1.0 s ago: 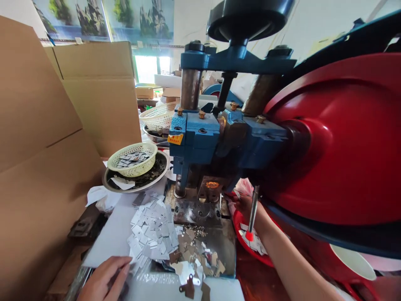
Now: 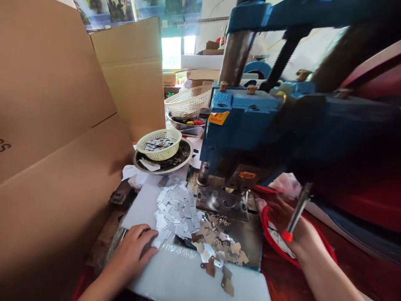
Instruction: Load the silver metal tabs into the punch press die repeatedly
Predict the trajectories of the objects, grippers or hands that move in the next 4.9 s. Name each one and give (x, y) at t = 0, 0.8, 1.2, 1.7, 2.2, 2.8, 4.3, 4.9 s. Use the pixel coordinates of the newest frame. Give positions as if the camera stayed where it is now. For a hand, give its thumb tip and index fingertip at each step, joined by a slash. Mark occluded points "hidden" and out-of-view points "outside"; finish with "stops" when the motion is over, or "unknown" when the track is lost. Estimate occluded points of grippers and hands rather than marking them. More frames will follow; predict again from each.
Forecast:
silver metal tab: hidden (206, 241) (217, 238) (229, 233) (227, 190) (226, 193) stops
left hand: (152, 246)/(157, 234) (205, 233)/(203, 220) (209, 239)/(212, 226) (218, 233)/(225, 233) (219, 191)/(223, 188) (221, 218)/(224, 222) (211, 221)/(216, 215) (215, 192)/(218, 191)
right hand: (278, 203)/(276, 201) (220, 240)/(212, 246) (224, 245)/(222, 239) (234, 239)/(229, 231) (231, 192)/(231, 192) (243, 212)/(239, 208) (241, 206)/(237, 206) (225, 203)/(223, 195)

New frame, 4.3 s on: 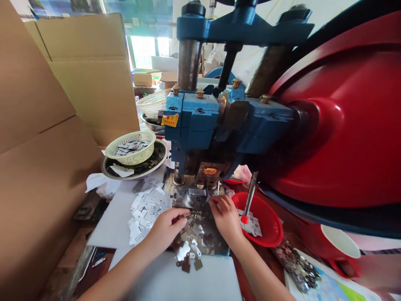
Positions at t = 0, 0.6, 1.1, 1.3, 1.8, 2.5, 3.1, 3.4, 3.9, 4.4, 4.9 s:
silver metal tab: (197, 192) (197, 192) (198, 187) (198, 188) (198, 188) (220, 206) hidden hidden hidden hidden hidden
silver metal tab: hidden hidden hidden hidden hidden hidden hidden hidden (174, 223) (179, 221) (189, 215)
left hand: (185, 219)/(189, 212) (188, 190)/(191, 189) (191, 189)/(193, 187) (192, 189)/(193, 187) (190, 188)/(191, 183) (138, 217)/(141, 210) (138, 189)/(140, 186) (144, 192)/(146, 190) (174, 218)/(176, 213) (181, 220)/(182, 208) (186, 215)/(184, 207)
right hand: (211, 200)/(208, 200) (198, 200)/(196, 192) (201, 199)/(199, 191) (201, 199)/(199, 192) (207, 199)/(204, 194) (226, 203)/(220, 199) (248, 202)/(247, 202) (227, 222)/(226, 221) (209, 217)/(205, 218) (200, 197)/(198, 191) (191, 219)/(191, 219)

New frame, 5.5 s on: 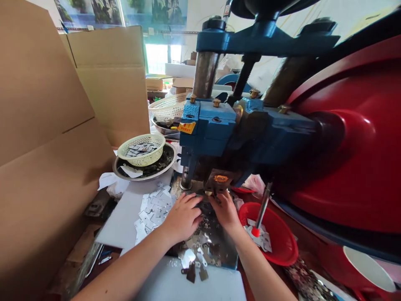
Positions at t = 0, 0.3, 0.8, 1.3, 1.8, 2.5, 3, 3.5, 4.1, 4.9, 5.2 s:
silver metal tab: hidden hidden hidden (180, 223) (187, 225) (208, 271) (209, 289) stops
left hand: (203, 217)/(202, 217) (203, 215)/(202, 215) (201, 215)/(200, 216) (181, 213)/(181, 219) (184, 232)/(189, 218) (184, 260)/(198, 254) (192, 277)/(200, 273) (182, 255)/(191, 241) (182, 254)/(191, 247) (196, 195)/(199, 195) (197, 195)/(200, 194)
right hand: (211, 196)/(209, 196) (212, 196)/(208, 197) (212, 196)/(209, 195) (211, 210)/(207, 200) (209, 212)/(207, 200) (216, 265)/(208, 251) (226, 233)/(220, 225) (223, 219)/(220, 214) (226, 219)/(222, 218) (206, 205)/(204, 198) (206, 205)/(204, 198)

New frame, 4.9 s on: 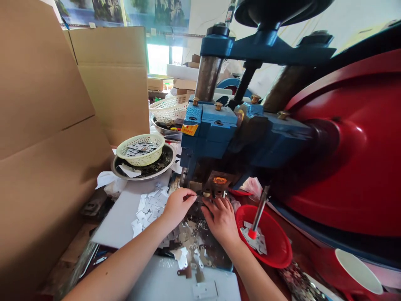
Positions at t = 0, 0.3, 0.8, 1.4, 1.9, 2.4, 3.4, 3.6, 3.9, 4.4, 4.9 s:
silver metal tab: (204, 196) (204, 196) (204, 195) (205, 195) (205, 195) (206, 195) (242, 231) (242, 229) hidden hidden hidden
silver metal tab: (204, 290) (204, 290) (204, 290) (204, 290) (204, 290) (204, 290) (204, 290) (204, 290) (207, 286) (201, 270) (187, 234)
left hand: (194, 196)/(196, 196) (195, 196)/(197, 195) (196, 195)/(198, 195) (199, 195)/(199, 194) (198, 196)/(200, 193) (198, 196)/(202, 194) (172, 204)/(175, 200) (173, 218)/(176, 218) outside/(205, 278) (198, 272)/(200, 270) (188, 243)/(192, 225)
right hand: (204, 206)/(202, 199) (203, 206)/(202, 199) (203, 207)/(202, 200) (207, 208)/(203, 199) (206, 208)/(205, 198) (205, 207)/(203, 200) (253, 237)/(242, 232) (251, 234)/(238, 230) (211, 202)/(211, 199) (235, 233)/(232, 232) (211, 210)/(206, 211)

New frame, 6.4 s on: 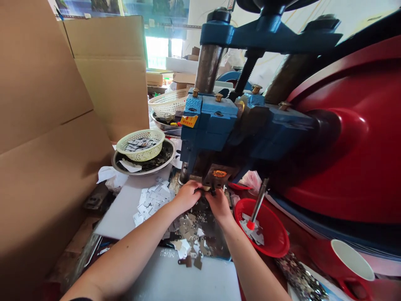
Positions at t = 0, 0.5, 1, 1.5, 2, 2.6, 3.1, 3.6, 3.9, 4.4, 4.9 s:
left hand: (198, 191)/(205, 189) (189, 234)/(191, 230) (186, 229)/(187, 234) (172, 218)/(176, 214) (187, 237)/(187, 233) (189, 202)/(193, 200) (198, 187)/(199, 189) (196, 189)/(199, 187) (196, 188)/(199, 187) stops
right hand: (206, 191)/(205, 186) (216, 216)/(212, 214) (219, 213)/(215, 212) (218, 212)/(216, 212) (213, 201)/(211, 201) (203, 199)/(201, 194) (209, 198)/(204, 193) (202, 201)/(201, 194) (203, 199)/(202, 194) (205, 202)/(203, 195) (207, 198)/(204, 193)

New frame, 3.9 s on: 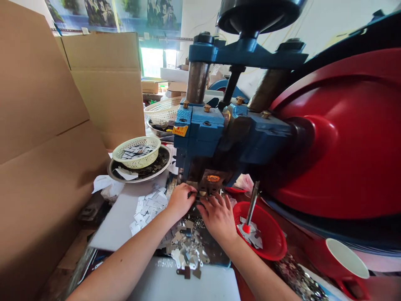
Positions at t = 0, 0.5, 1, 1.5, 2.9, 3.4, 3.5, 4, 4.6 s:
silver metal tab: (201, 195) (202, 194) (201, 193) (238, 231) hidden hidden hidden hidden hidden
silver metal tab: hidden hidden hidden hidden hidden (171, 221) (174, 224) (187, 218) (200, 197)
left hand: (193, 193)/(196, 192) (194, 193)/(196, 192) (193, 191)/(196, 191) (190, 212)/(194, 204) (169, 229)/(179, 226) (173, 219)/(176, 212) (175, 217)/(177, 211) (181, 215)/(183, 209) (194, 196)/(194, 194)
right hand: (200, 205)/(199, 200) (202, 207)/(200, 200) (204, 203)/(201, 199) (258, 232)/(240, 228) (251, 218)/(253, 217) (207, 223)/(205, 226) (207, 214)/(204, 216) (201, 208)/(199, 199) (206, 198)/(205, 198)

